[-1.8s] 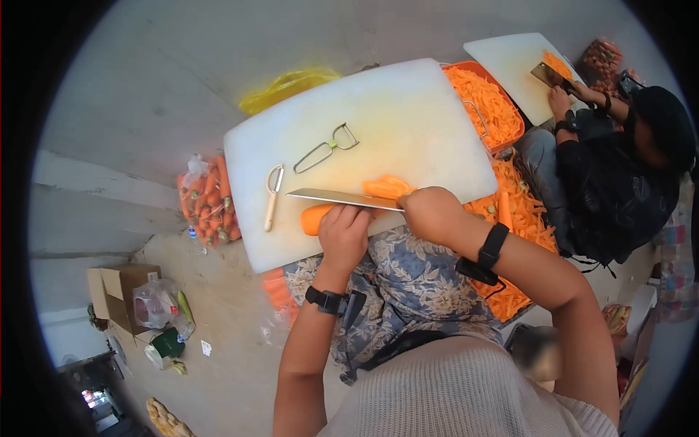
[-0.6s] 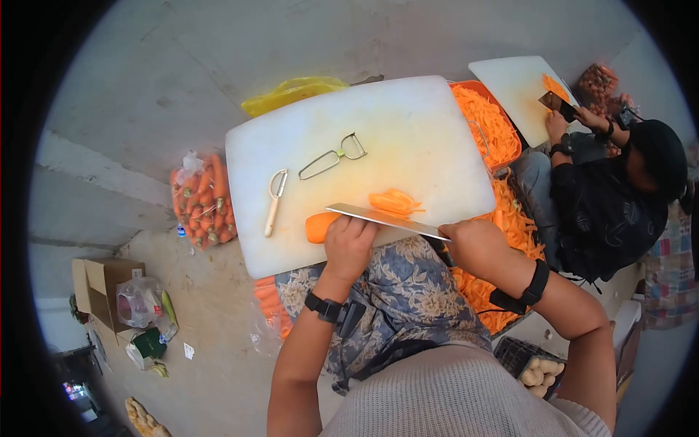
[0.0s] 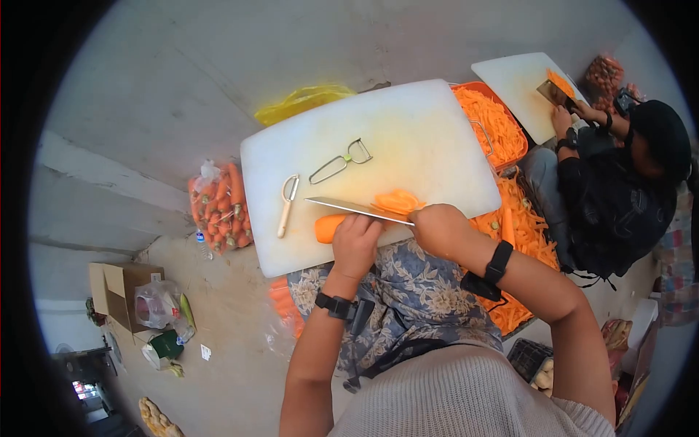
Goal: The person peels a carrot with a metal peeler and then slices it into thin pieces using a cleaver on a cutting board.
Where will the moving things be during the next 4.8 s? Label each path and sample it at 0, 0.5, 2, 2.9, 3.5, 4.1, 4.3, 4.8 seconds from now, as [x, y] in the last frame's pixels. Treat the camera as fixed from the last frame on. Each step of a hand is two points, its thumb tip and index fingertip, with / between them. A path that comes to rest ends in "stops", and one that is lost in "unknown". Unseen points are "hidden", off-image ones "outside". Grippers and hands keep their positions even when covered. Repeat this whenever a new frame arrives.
steel cleaver: [368, 211] [400, 225] [386, 224] [358, 209] [386, 226] [383, 220] [370, 215] [361, 212]
right hand: [421, 230]/[422, 230] [457, 250]/[453, 243] [448, 243]/[443, 239] [411, 225]/[409, 222] [448, 247]/[448, 244] [439, 241]/[434, 234] [431, 239]/[430, 237] [412, 231]/[414, 228]

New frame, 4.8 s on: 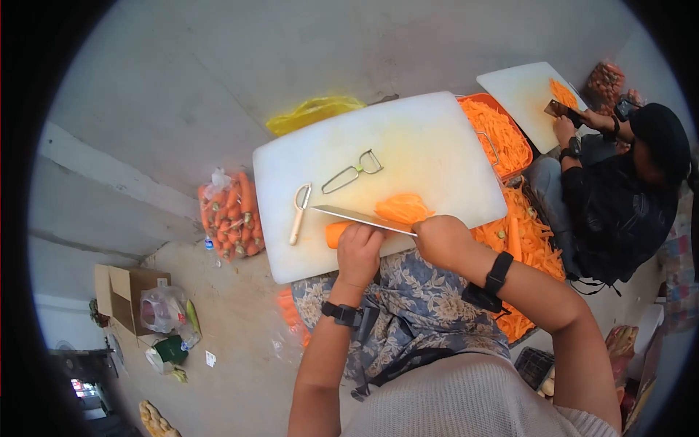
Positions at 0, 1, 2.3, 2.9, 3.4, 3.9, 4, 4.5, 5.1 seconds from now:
steel cleaver: [371, 221] [379, 225] [389, 218] [399, 236] [387, 228] [369, 213] [371, 216] [388, 232] [388, 227]
large peeled carrot: [349, 234] [347, 232] [376, 231] [372, 241] [366, 231] [370, 230] [370, 231] [375, 236] [367, 231]
right hand: [421, 239]/[423, 236] [437, 247]/[434, 244] [438, 236]/[441, 236] [461, 257]/[457, 251] [447, 248]/[443, 245] [420, 232]/[422, 231] [417, 234]/[424, 232] [449, 256]/[450, 254] [448, 251]/[445, 248]

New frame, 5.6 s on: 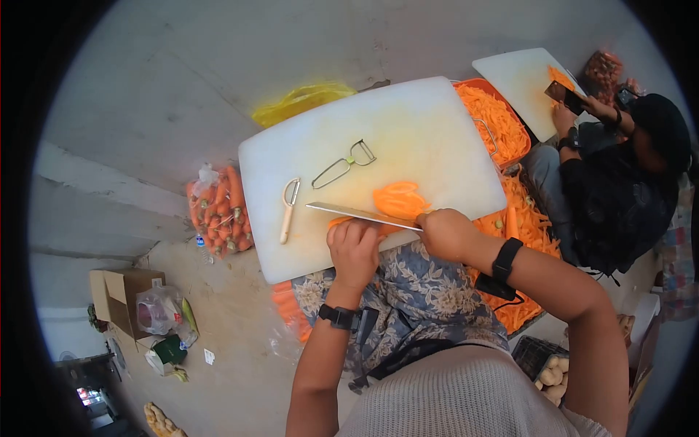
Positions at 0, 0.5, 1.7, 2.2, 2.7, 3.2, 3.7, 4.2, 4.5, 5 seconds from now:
steel cleaver: [371, 216] [380, 222] [379, 221] [367, 214] [373, 224] [392, 232] [384, 227] [363, 219] [366, 217] [387, 232]
right hand: [424, 235]/[425, 232] [432, 244]/[437, 241] [442, 248]/[441, 246] [414, 234]/[420, 233] [430, 248]/[434, 247] [454, 259]/[452, 253] [449, 252]/[447, 248] [417, 239]/[418, 235] [420, 240]/[425, 238] [448, 259]/[447, 255]

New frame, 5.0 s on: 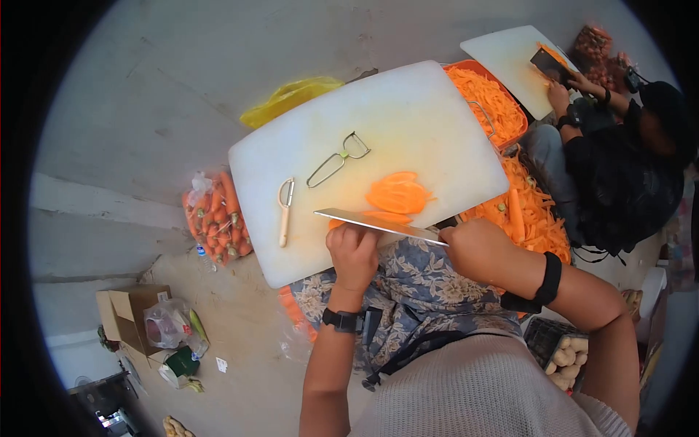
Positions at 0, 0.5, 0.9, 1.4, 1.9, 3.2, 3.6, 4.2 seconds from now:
steel cleaver: [387, 226] [380, 221] [358, 214] [364, 212] [364, 221] [362, 212] [353, 199] [378, 199]
left hand: [375, 237]/[376, 225] [374, 235]/[376, 225] [373, 233]/[375, 224] [374, 233]/[371, 220] [375, 234]/[372, 222] [375, 233]/[371, 221] [378, 230]/[371, 212] [360, 248]/[353, 218]
right hand: [452, 250]/[451, 246] [448, 243]/[443, 239] [425, 237]/[425, 235] [414, 231]/[416, 229] [425, 243]/[431, 239] [421, 230]/[427, 229] [403, 222]/[413, 221] [422, 220]/[427, 214]

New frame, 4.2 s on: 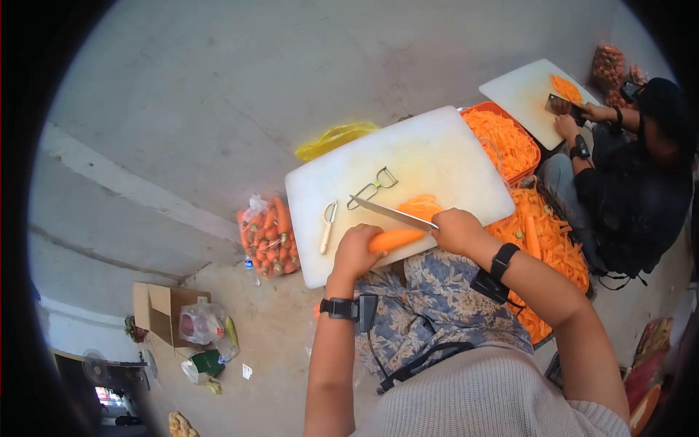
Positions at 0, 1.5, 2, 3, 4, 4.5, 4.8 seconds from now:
steel cleaver: [400, 216] [398, 228] [394, 235] [408, 244] [391, 232] stops
left hand: [384, 256]/[380, 232] [386, 261]/[375, 247] [400, 256]/[394, 244] [401, 254]/[400, 244] [401, 244]/[396, 237] stops
right hand: [434, 234]/[440, 231] [434, 242]/[440, 239] [437, 251]/[441, 246] [464, 254]/[460, 247] [443, 245]/[444, 244] [445, 243]/[445, 243] [436, 246]/[435, 244]

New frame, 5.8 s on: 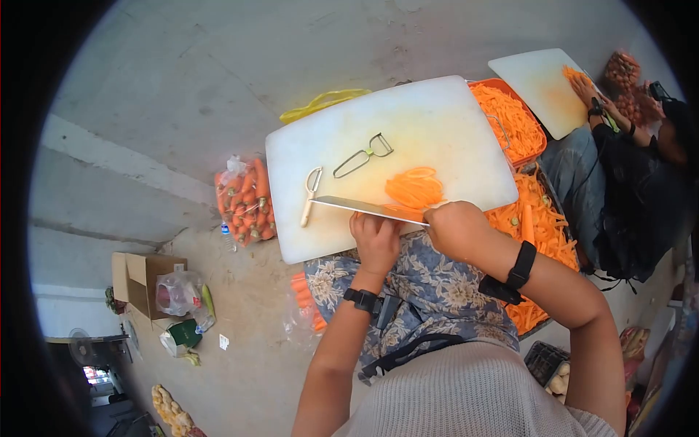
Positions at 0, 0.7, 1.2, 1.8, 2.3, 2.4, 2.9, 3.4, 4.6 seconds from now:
steel cleaver: [376, 210] [393, 212] [377, 204] [378, 204] [389, 216] [393, 217] [398, 217] [394, 209] [377, 205]
right hand: [436, 228]/[439, 228] [454, 232]/[449, 230] [434, 227]/[433, 224] [438, 230]/[440, 228] [448, 239]/[448, 235] [456, 243]/[454, 239] [458, 239]/[455, 234] [447, 229]/[448, 227] [434, 232]/[435, 231]

